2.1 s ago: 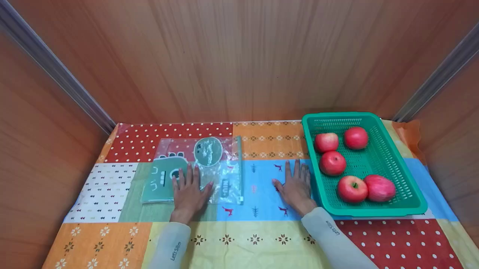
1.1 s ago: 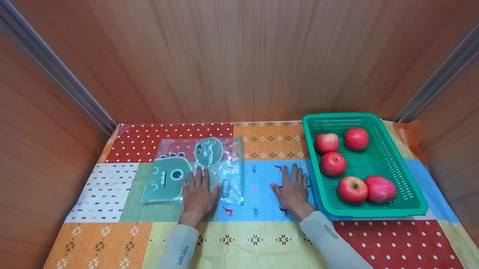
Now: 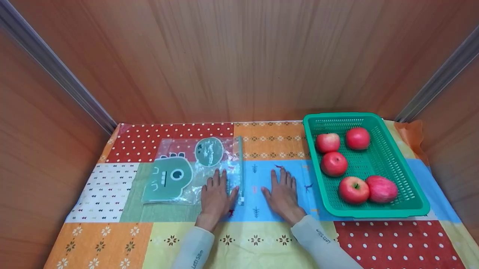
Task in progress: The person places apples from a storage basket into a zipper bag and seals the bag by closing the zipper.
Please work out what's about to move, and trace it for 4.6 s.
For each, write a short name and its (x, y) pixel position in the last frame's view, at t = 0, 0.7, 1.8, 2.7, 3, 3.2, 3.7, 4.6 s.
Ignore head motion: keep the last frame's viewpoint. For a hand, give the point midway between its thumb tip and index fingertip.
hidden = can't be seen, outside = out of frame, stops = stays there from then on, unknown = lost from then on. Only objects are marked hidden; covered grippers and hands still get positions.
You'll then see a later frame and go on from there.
clear zipper bag with green dinosaur print: (195, 170) (195, 170) (196, 170) (200, 171) (204, 172) (207, 172) stops
left hand: (228, 179) (236, 180) (234, 183) (235, 192) (237, 191) (240, 192) (242, 185) (235, 178)
right hand: (265, 179) (258, 180) (251, 180) (244, 178) (245, 177) (246, 178) (247, 181) (250, 183)

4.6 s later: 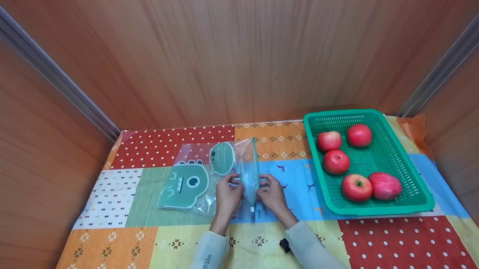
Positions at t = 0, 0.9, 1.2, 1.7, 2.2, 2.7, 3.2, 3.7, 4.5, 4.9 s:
clear zipper bag with green dinosaur print: (211, 176) (216, 173) stops
right hand: (253, 184) (258, 186) (259, 187) (261, 187) (261, 187) (263, 183) (271, 179) (279, 179) (307, 177) (325, 177)

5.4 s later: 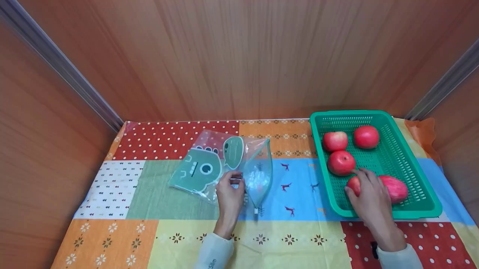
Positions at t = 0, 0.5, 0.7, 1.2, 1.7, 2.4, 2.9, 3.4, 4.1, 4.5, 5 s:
red apple: (358, 187) (360, 189) (359, 189) (359, 189) (360, 189) (356, 188) (353, 188) (352, 188) (349, 188) stops
right hand: (347, 181) (355, 185) (356, 187) (357, 190) (352, 189) (348, 189) (344, 189) (342, 189) (341, 187) stops

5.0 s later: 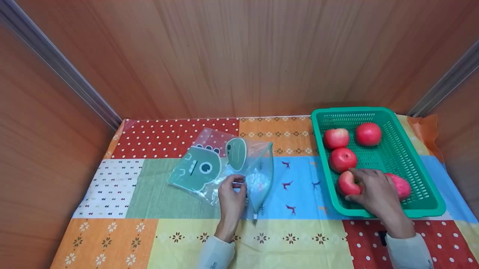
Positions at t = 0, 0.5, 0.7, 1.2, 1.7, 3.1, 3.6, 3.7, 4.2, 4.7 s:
red apple: (351, 184) (358, 178) (358, 176) (352, 170) (337, 168) (295, 185) (287, 187) (285, 187) (279, 186) (272, 184)
right hand: (345, 182) (353, 177) (353, 175) (346, 172) (330, 170) (288, 187) (279, 189) (278, 189) (271, 188) (264, 187)

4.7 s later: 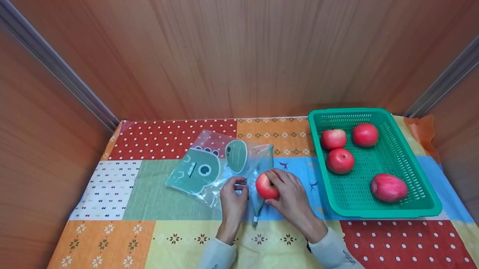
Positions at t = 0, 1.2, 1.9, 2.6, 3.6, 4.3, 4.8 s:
red apple: (269, 185) (261, 181) (260, 182) (256, 179) (256, 174) stops
right hand: (261, 188) (253, 181) (252, 179) (249, 179) (255, 176) (277, 184) (298, 177)

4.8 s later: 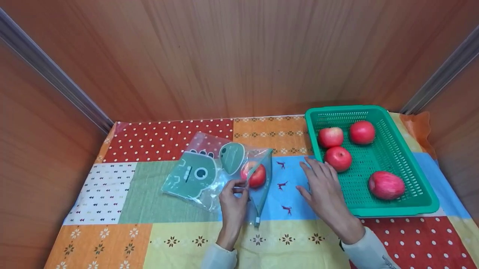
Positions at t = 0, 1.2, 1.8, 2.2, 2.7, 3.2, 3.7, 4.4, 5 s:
right hand: (295, 177) (334, 161) (335, 160) (333, 162) (332, 162) (331, 158) (331, 158) (332, 160) (331, 163)

